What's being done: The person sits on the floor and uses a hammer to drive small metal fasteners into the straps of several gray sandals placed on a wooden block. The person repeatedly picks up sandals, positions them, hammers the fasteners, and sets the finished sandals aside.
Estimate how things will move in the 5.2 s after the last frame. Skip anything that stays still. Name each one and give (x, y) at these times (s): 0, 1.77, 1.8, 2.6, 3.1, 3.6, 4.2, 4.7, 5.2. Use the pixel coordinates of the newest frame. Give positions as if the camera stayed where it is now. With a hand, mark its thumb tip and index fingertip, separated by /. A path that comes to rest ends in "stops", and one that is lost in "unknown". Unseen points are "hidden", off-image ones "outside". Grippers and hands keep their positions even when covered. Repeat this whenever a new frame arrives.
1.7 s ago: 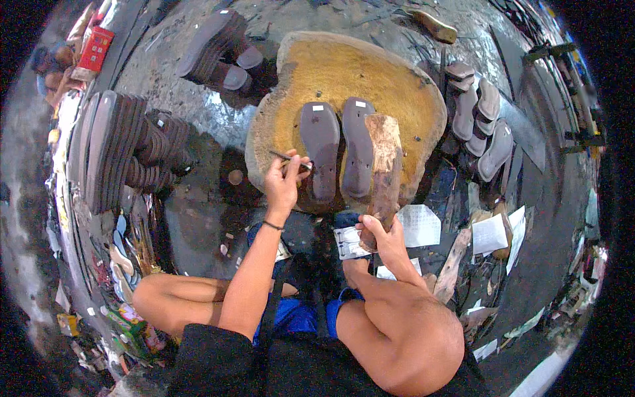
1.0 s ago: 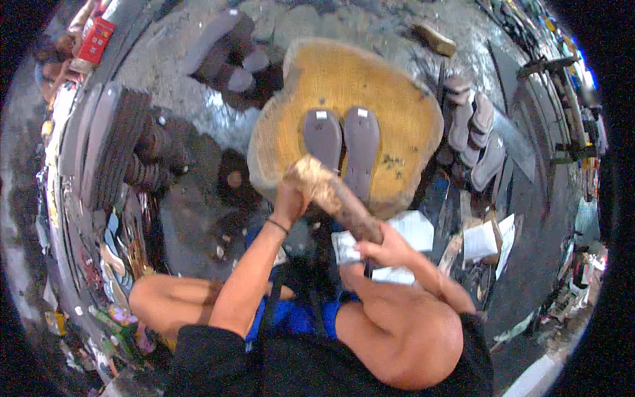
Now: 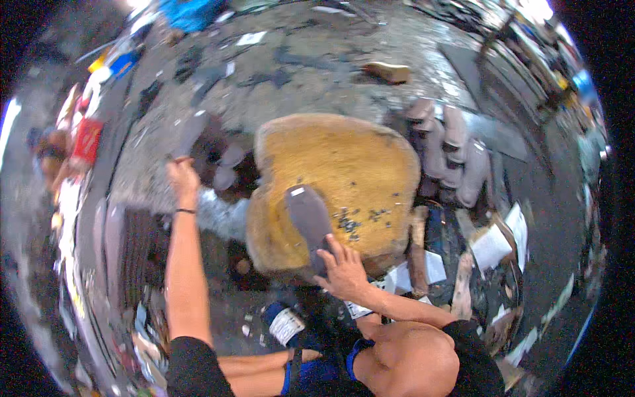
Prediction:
wooden club mallet: (419, 250) (419, 250) (419, 250) (428, 242) (406, 238) (440, 229) (338, 223) (382, 212) (492, 240)
thin metal punch: (179, 160) (326, 274) (330, 275) (231, 261) (276, 208) (288, 203) (285, 214) (312, 187) (329, 185)
gray sandal sole: (312, 224) (449, 148) stops
left hand: (185, 162)/(185, 160) (329, 273)/(322, 264) (336, 277)/(331, 265) (238, 259)/(231, 256) (282, 203)/(278, 198) (296, 207)/(291, 203) (294, 208)/(293, 213) (316, 184)/(316, 182) (337, 190)/(332, 187)
right hand: (323, 278)/(321, 252) (356, 277)/(357, 273) (352, 283)/(348, 286) (421, 270)/(434, 253) (393, 283)/(406, 259) (374, 272)/(381, 220) (337, 250)/(337, 248) (371, 248)/(373, 241) (426, 270)/(449, 198)

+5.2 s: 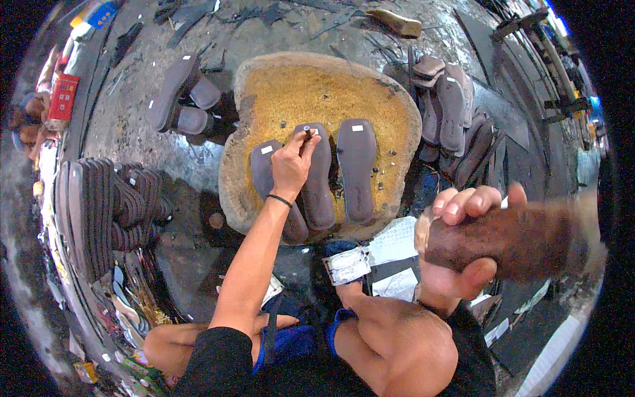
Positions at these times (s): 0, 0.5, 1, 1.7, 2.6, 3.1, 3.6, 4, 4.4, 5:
wooden club mallet: (516, 241) (329, 170) (415, 176) (383, 167) (394, 188) (420, 209) (419, 220) (504, 278) (409, 202) (405, 210)
thin metal punch: (308, 133) (276, 130) (332, 128) hidden (193, 218) (198, 221) (340, 172) (353, 173) (330, 166) (320, 172)
left hand: (317, 139)/(310, 135) (283, 122)/(284, 129) (338, 124)/(338, 120) (357, 147)/(354, 140) (197, 213)/(193, 209) (205, 214)/(200, 210) (350, 173)/(346, 168) (354, 185)/(350, 176) (344, 165)/(339, 171) (329, 171)/(327, 167)
right hand: (429, 257)/(464, 172) (322, 203)/(321, 202) (386, 210)/(387, 209) (379, 215)/(384, 198) (374, 214)/(378, 210) (399, 233)/(397, 231) (393, 256)/(397, 250) (430, 265)/(430, 234) (390, 233)/(384, 226) (383, 243)/(383, 238)

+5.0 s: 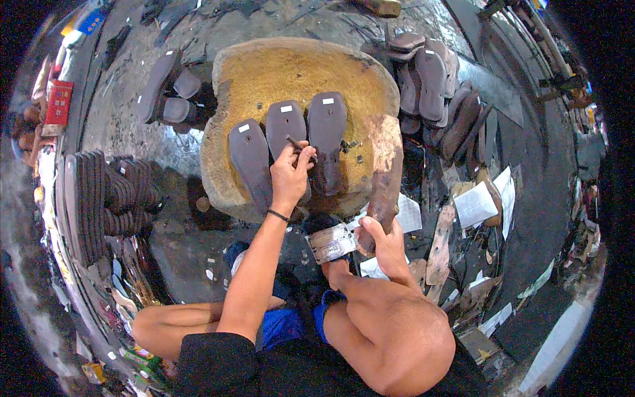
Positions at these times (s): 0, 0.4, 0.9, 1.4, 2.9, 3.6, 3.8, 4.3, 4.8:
wooden club mallet: (384, 181) (508, 193) (348, 182) (349, 183) (350, 169) (347, 170) (426, 136) (317, 187) (323, 180)
thin metal punch: (301, 149) (308, 145) (297, 151) (312, 212) (279, 163) (266, 166) (271, 161) (268, 174) (243, 195)
left hand: (309, 147)/(308, 144) (321, 154)/(315, 151) (310, 152)/(307, 151) (320, 211)/(321, 206) (292, 158)/(290, 163) (275, 163)/(272, 161) (284, 166)/(277, 162) (268, 158)/(269, 162) (246, 190)/(246, 184)
right hand: (366, 218)/(368, 214) (476, 230)/(467, 165) (350, 215)/(343, 213) (340, 214)/(335, 211) (344, 209)/(337, 204) (342, 217)/(346, 210) (397, 221)/(390, 176) (324, 220)/(324, 221) (323, 219)/(325, 213)

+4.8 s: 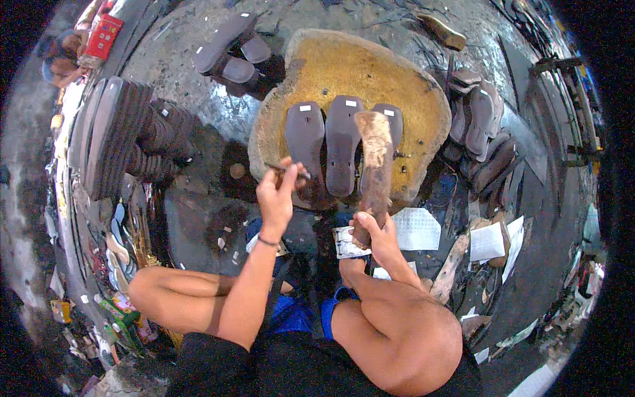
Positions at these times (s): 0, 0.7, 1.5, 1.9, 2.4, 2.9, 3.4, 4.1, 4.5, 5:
wooden club mallet: (374, 177) (404, 192) (366, 175) (379, 185) (510, 243) (446, 190) (448, 206) stops
thin metal punch: (288, 171) (318, 162) (270, 161) (287, 162) (300, 159) (284, 160) (265, 161) (252, 141) (272, 142) (300, 145)
gray sandal sole: (306, 147) (306, 147) (306, 147) (306, 147) (306, 147) (271, 138) (293, 143) hidden hidden hidden
gray sandal sole: (390, 137) (390, 137) (390, 137) (390, 137) (390, 137) (390, 137) (393, 145) (291, 137) (483, 116) hidden
gray sandal sole: (222, 42) (222, 42) (222, 42) (222, 42) (222, 42) (222, 42) (222, 42) (222, 42) (226, 33) (352, 118)
left hand: (293, 167)/(293, 161) (322, 168)/(317, 159) (279, 159)/(276, 153) (298, 162)/(292, 156) (308, 168)/(302, 162) (252, 170)/(258, 162) (279, 161)/(280, 157) (240, 131)/(250, 130) (215, 53)/(201, 49) (325, 146)/(316, 143)
right hand: (360, 215)/(360, 210) (369, 223)/(380, 199) (355, 214)/(355, 207) (364, 228)/(367, 224) (412, 213)/(408, 164) (426, 219)/(435, 218) (373, 189)/(394, 159) (311, 198)/(309, 167) (458, 179)/(488, 159) (336, 171)/(355, 142)

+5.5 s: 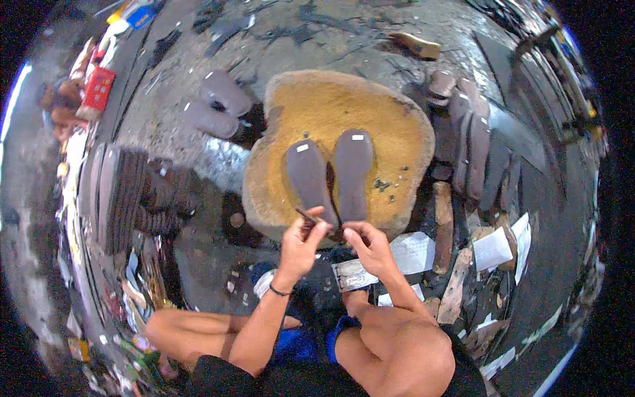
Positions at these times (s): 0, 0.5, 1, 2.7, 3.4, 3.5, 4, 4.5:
wooden club mallet: (443, 226) (438, 216) (436, 228) (390, 185) (514, 211) (499, 234) (396, 192) (414, 218)
thin metal punch: (316, 221) (218, 222) (224, 198) (339, 181) (352, 134) (356, 138) (332, 159) (341, 180)
left hand: (326, 227)/(322, 216) (225, 221)/(220, 217) (231, 194)/(227, 187) (341, 181)/(343, 177) (360, 142)/(356, 138) (362, 148)/(359, 143) (341, 159)/(340, 168) (351, 180)/(347, 176)
right hand: (349, 232)/(348, 227) (426, 235)/(441, 224) (431, 248)/(435, 243) (373, 213)/(376, 209) (474, 239)/(491, 196) (422, 218)/(437, 190) (372, 219)/(367, 217) (390, 253)/(394, 244)

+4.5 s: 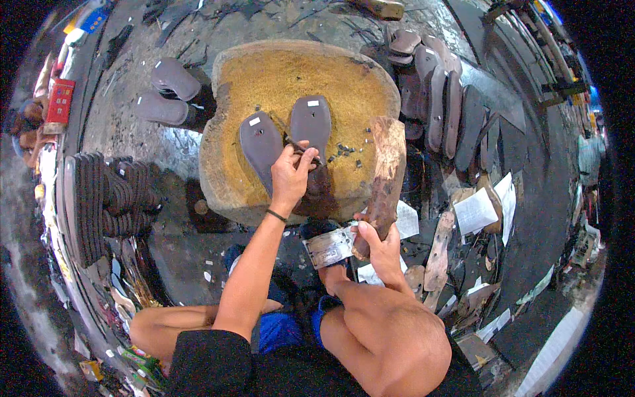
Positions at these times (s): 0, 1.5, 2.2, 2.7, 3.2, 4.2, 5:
wooden club mallet: (384, 184) (381, 176) (345, 182) (339, 183) (378, 150) (334, 184) (501, 224)
thin metal punch: (302, 151) (293, 154) (300, 158) (278, 202) (269, 167) (261, 197) (264, 177)
left hand: (311, 150)/(308, 146) (301, 152)/(300, 149) (306, 159)/(300, 162) (279, 195)/(282, 189) (280, 169)/(277, 169) (259, 193)/(263, 190) (274, 181)/(271, 180)
right hand: (362, 224)/(367, 214) (364, 224)/(369, 214) (344, 218)/(344, 218) (333, 222)/(337, 217) (363, 229)/(364, 201) (328, 223)/(332, 218) (397, 244)/(396, 170)

